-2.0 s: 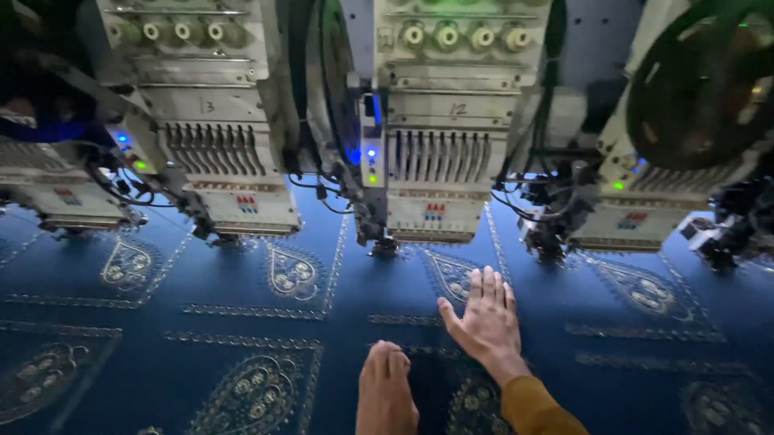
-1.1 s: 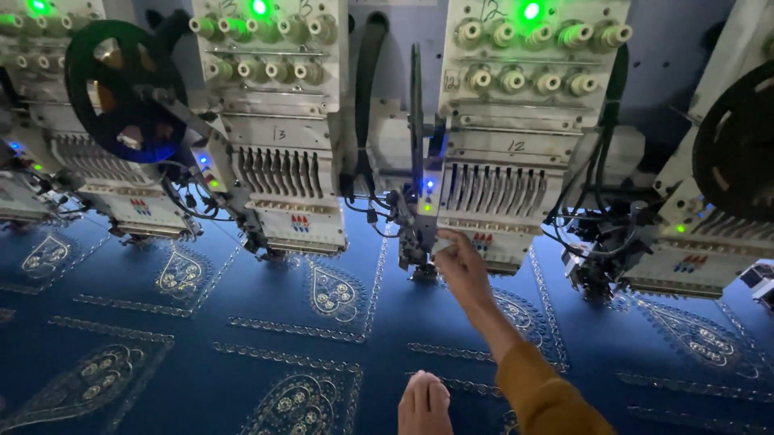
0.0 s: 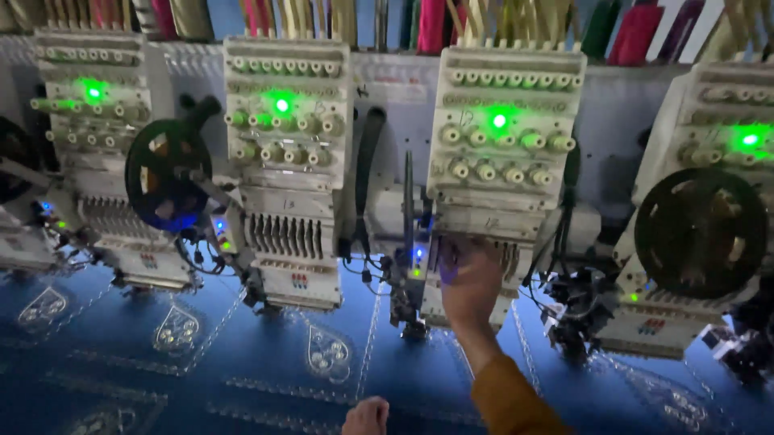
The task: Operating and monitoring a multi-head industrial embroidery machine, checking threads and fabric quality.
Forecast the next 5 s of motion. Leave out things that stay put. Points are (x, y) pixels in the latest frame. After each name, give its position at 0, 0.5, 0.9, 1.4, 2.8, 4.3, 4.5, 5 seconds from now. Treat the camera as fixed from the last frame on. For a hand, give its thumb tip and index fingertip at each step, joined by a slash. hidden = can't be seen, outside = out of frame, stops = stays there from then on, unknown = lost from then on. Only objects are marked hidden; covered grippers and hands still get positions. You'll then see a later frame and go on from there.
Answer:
left hand: (373, 417)/(384, 421) (388, 402)/(386, 427) (378, 423)/(387, 422) (375, 421)/(382, 420) (366, 425)/(378, 420) outside outside outside
right hand: (438, 247)/(435, 241) (425, 256)/(431, 259) (447, 263)/(443, 267) (439, 280)/(434, 278) (451, 267)/(441, 255) outside outside outside

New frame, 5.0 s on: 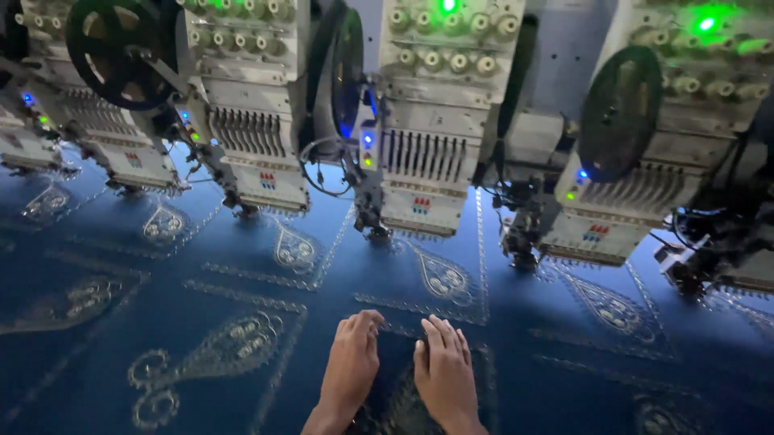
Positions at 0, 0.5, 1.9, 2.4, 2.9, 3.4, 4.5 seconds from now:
left hand: (371, 324)/(382, 325) (351, 222)/(365, 225) (351, 274)/(361, 273) (343, 292)/(351, 283) (329, 337)/(339, 318) (320, 354)/(336, 334) outside
right hand: (417, 341)/(420, 319) (388, 218)/(389, 204) (377, 277)/(373, 274) (371, 313)/(363, 298) (363, 341)/(358, 323) (354, 373)/(346, 350) outside

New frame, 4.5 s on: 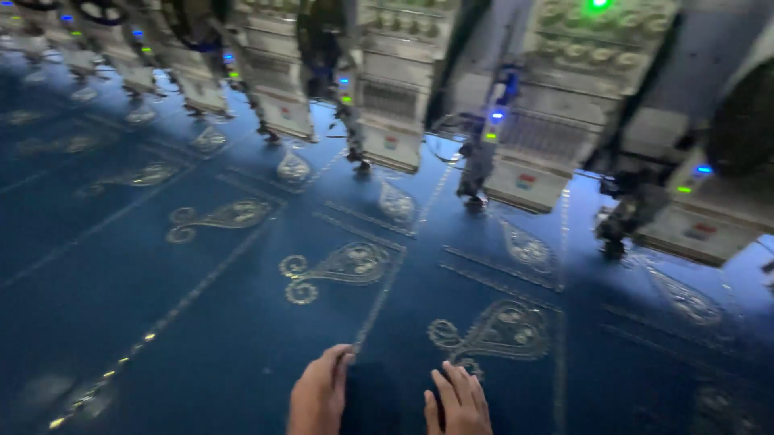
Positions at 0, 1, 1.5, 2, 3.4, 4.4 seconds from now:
left hand: (346, 361)/(348, 347) (265, 350)/(271, 372) unknown
right hand: (427, 387)/(430, 371) (291, 345)/(292, 347) unknown

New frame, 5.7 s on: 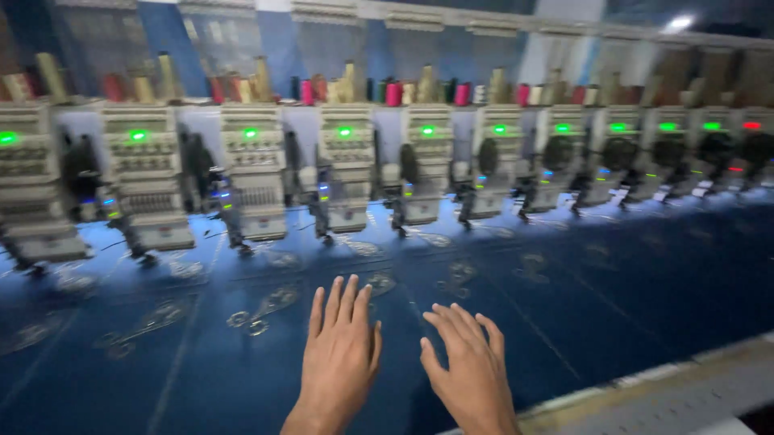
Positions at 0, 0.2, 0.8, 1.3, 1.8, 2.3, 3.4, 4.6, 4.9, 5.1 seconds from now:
left hand: (381, 325)/(370, 287) (458, 343)/(441, 299) outside outside outside unknown
right hand: (423, 340)/(422, 316) (507, 378)/(507, 347) outside outside unknown

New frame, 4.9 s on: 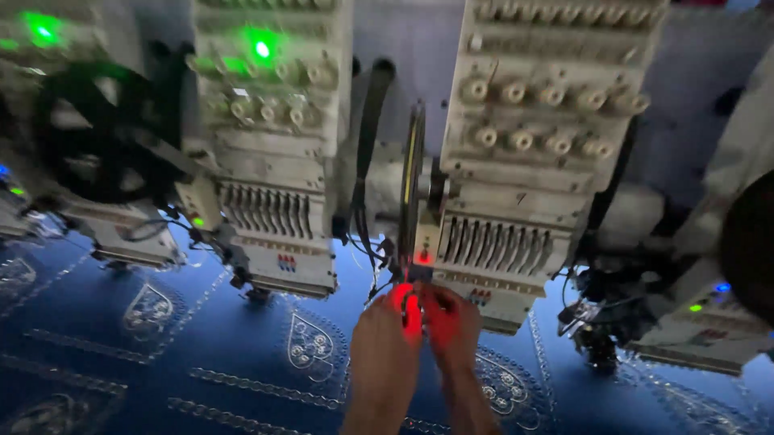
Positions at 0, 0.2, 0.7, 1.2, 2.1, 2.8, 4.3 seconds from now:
thin embroidery thread: hidden hidden hidden (445, 293) (437, 287) (435, 285) (443, 318)
left hand: (408, 314)/(412, 295) (441, 291)/(433, 294) (430, 334)/(444, 326) (437, 290)/(444, 296) (430, 289)/(435, 294) (434, 287)/(438, 289) (451, 322)/(449, 330)
right hand: (420, 287)/(417, 289) (429, 336)/(433, 328) (434, 370)/(424, 296) (451, 300)/(447, 295) (444, 283)/(443, 283) (439, 282)/(439, 278) (443, 308)/(445, 307)

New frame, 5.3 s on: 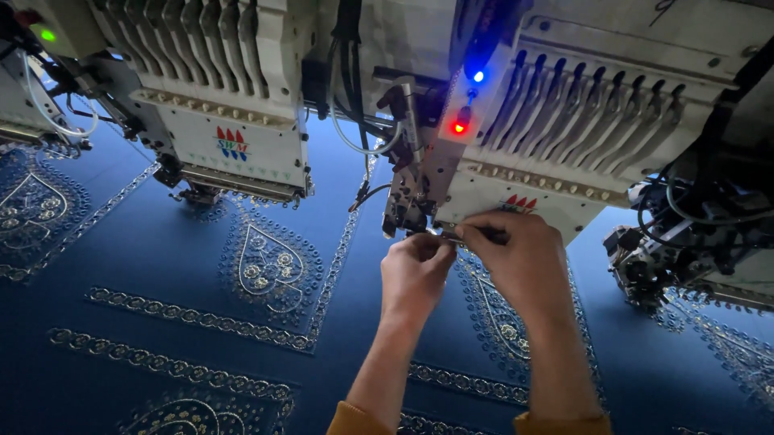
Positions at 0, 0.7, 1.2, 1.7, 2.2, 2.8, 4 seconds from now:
thin embroidery thread: (452, 236) (426, 266) (439, 251) (436, 252) (435, 251) (450, 266) (427, 262)
left hand: (447, 245)/(447, 242) (420, 267)/(417, 267) (422, 256)/(431, 246) (425, 256)/(432, 236) (425, 256)/(431, 234) (454, 247)/(462, 258) (412, 244)/(420, 258)
right hand: (461, 224)/(460, 219) (425, 269)/(431, 263) (449, 252)/(452, 252) (445, 255)/(443, 251) (446, 253)/(441, 250) (432, 330)/(429, 337) (445, 266)/(439, 264)

